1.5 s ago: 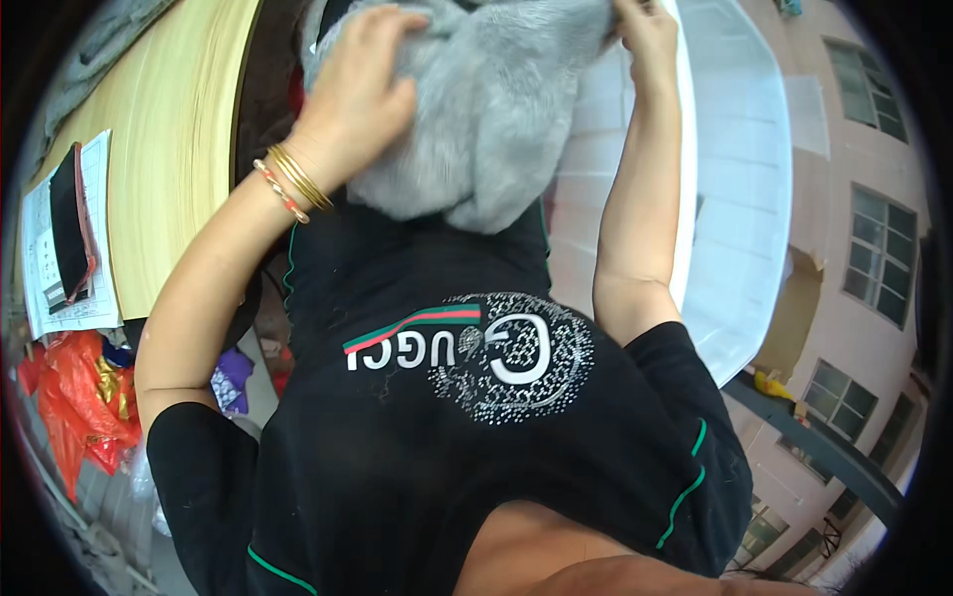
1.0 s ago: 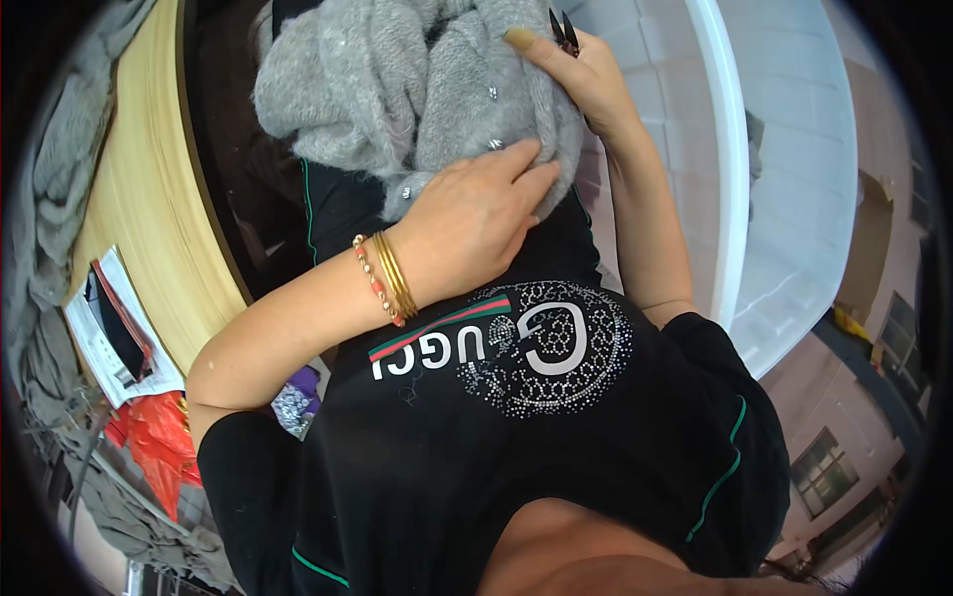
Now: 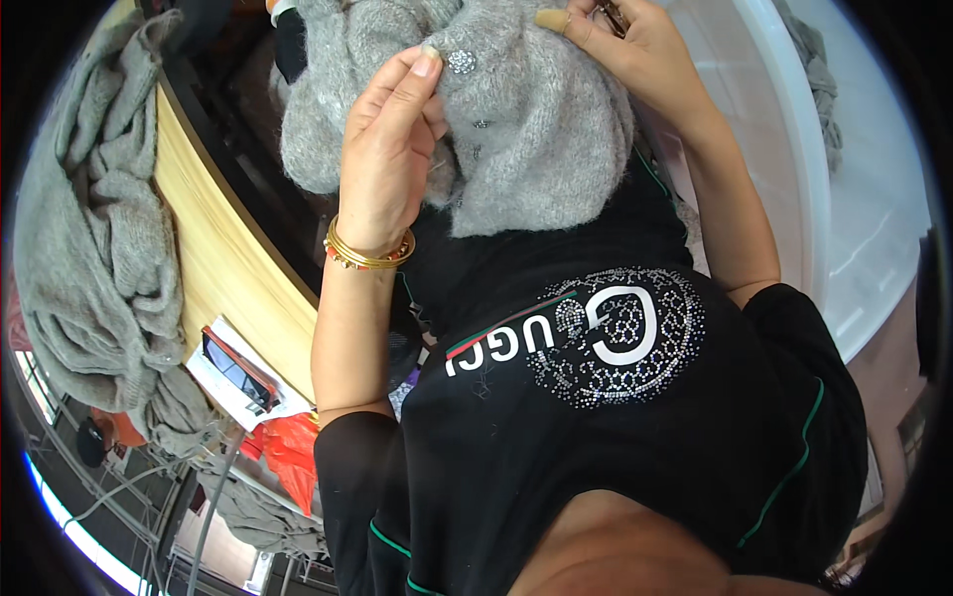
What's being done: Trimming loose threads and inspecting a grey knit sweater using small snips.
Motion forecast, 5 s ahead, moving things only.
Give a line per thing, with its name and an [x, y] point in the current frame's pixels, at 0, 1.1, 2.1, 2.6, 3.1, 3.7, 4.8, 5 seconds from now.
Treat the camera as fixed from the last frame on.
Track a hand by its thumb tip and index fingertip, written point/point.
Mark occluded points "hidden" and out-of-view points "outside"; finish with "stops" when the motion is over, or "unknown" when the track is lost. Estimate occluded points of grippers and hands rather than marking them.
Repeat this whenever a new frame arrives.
grey knit sweater with jeweled buttons: [469, 107] [495, 111] [492, 94] [469, 106] [459, 113] [460, 115] [472, 108] [469, 111]
small black thread snips: [612, 16] [619, 27] [622, 16] [549, 42] [553, 69] [546, 82] [554, 51] [543, 50]
left hand: [424, 58]/[447, 45] [468, 79]/[471, 25] [508, 110]/[476, 47] [468, 69]/[449, 58] [467, 74]/[457, 60] [447, 64]/[452, 53] stops
right hand: [547, 17]/[543, 1] [543, 16]/[543, 17] [558, 22]/[560, 6] [502, 72]/[496, 40] [502, 92]/[490, 65] [536, 136]/[522, 68] [546, 83]/[510, 34] [543, 79]/[505, 32]

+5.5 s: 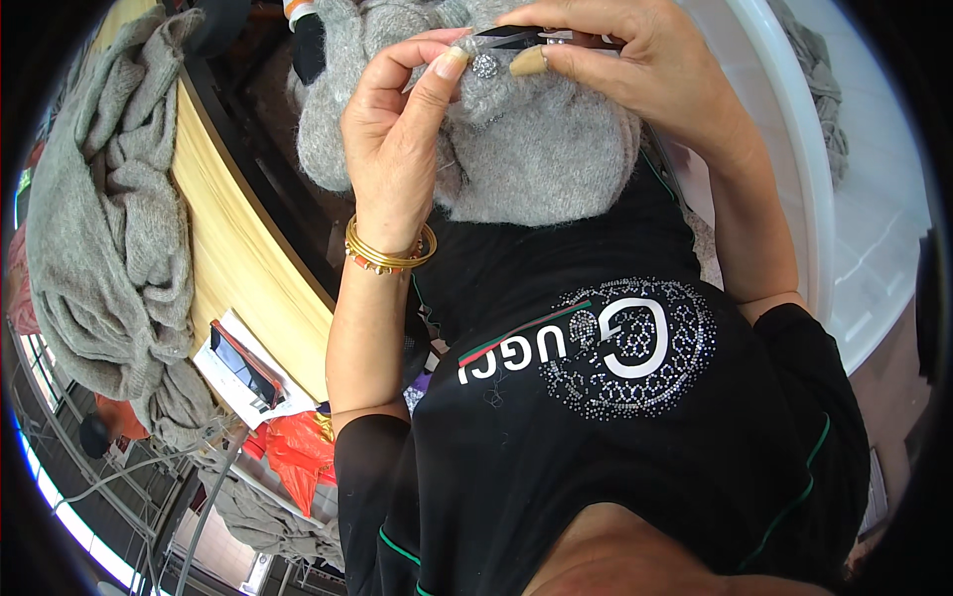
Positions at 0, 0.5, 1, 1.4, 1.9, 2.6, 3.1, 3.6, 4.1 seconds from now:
grey knit sweater with jeweled buttons: [476, 107] [470, 113] [471, 109] [466, 111] [458, 114] [458, 119] [471, 135] [486, 117] [488, 100]
small black thread snips: [545, 37] [542, 59] [538, 53] [522, 57] [520, 57] [512, 69] [567, 33] [604, 4] [594, 4]
left hand: [450, 62]/[457, 52] [452, 61]/[459, 51] [451, 57]/[459, 48] [445, 55]/[455, 48] [438, 63]/[444, 49] [438, 58]/[457, 48] [391, 39]/[422, 11] [451, 71]/[469, 55] [478, 82]/[472, 77]
right hand: [552, 68]/[511, 25] [553, 85]/[518, 47] [553, 75]/[517, 29] [534, 66]/[520, 35] [527, 87]/[482, 38] [522, 93]/[483, 54] [504, 50]/[494, 33] [557, 1]/[562, 10] [561, 15]/[559, 15]

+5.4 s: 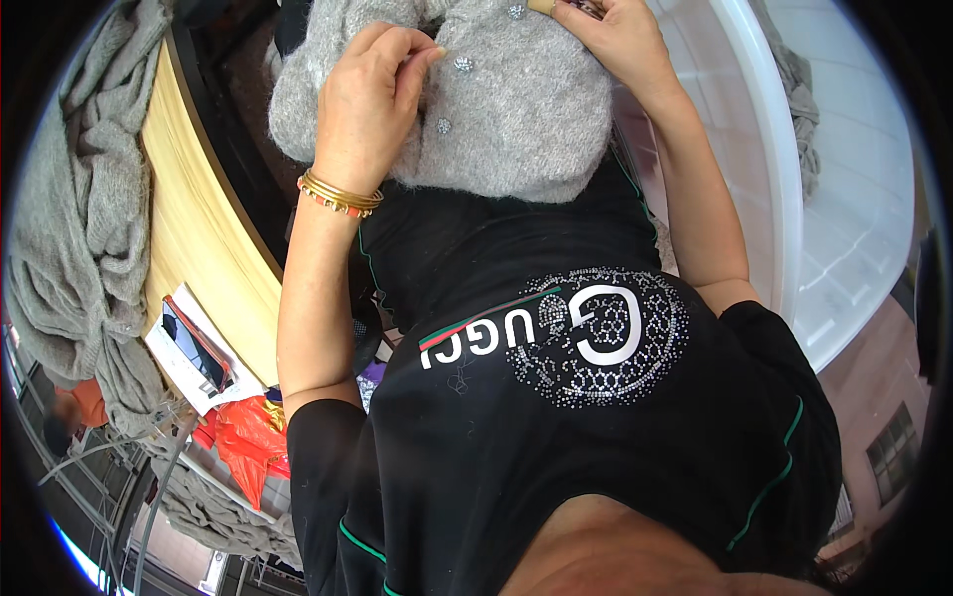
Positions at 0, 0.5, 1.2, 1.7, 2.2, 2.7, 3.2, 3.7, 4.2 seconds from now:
grey knit sweater with jeweled buttons: [454, 89] [440, 88] [438, 103] [449, 110] [475, 83] [470, 73] [467, 77] [460, 80] [461, 86]
small black thread snips: [587, 7] [527, 46] [520, 68] [564, 43] [620, 5] [617, 6] [606, 3] outside [606, 13]
left hand: [436, 53]/[426, 52] [424, 40]/[431, 28] [449, 40]/[454, 47] [428, 20]/[449, 26] [476, 85]/[489, 42] [497, 79]/[485, 40] [510, 78]/[472, 39] [496, 67]/[481, 46] [460, 44]/[461, 36]
right hand: [543, 4]/[561, 6] [512, 79]/[486, 31] [510, 105]/[478, 70] [520, 75]/[524, 67] [579, 9]/[578, 15] [582, 19]/[582, 25] [562, 13]/[559, 15] [584, 17]/[570, 10] [566, 20]/[567, 10]

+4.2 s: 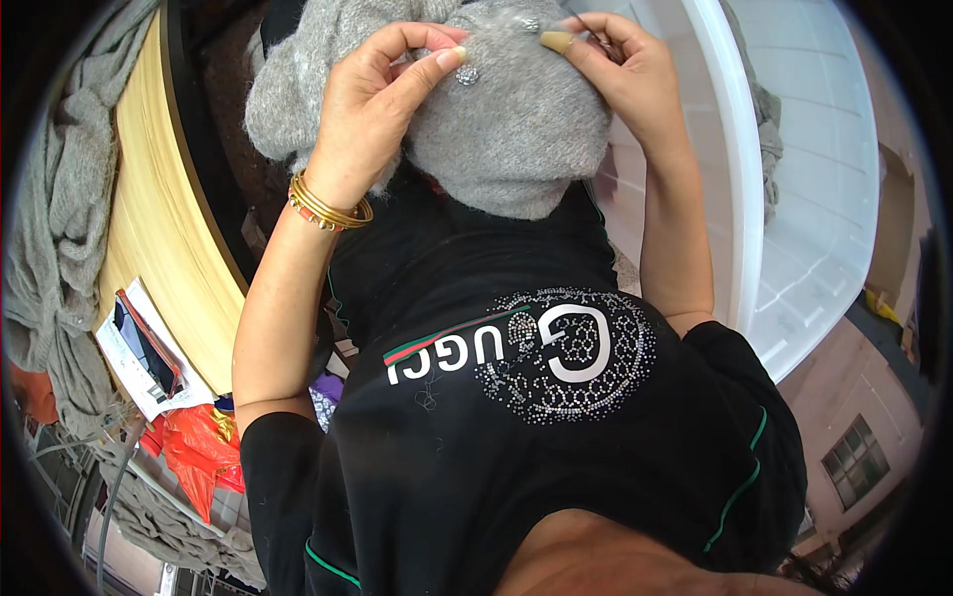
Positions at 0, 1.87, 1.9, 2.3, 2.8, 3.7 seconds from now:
grey knit sweater with jeweled buttons: [447, 98] [414, 131] [419, 127] [423, 128] [427, 129] [455, 80]
small black thread snips: [599, 43] [517, 83] [519, 82] [527, 87] [522, 94] [601, 73]
left hand: [456, 56]/[458, 48] [426, 88]/[449, 83] [439, 73]/[455, 74] [432, 88]/[448, 85] [433, 92]/[450, 90] [420, 26]/outside
right hand: [558, 46]/[561, 36] [505, 105]/[475, 72] [506, 105]/[475, 71] [513, 108]/[478, 77] [503, 122]/[471, 81] [571, 67]/[566, 54]

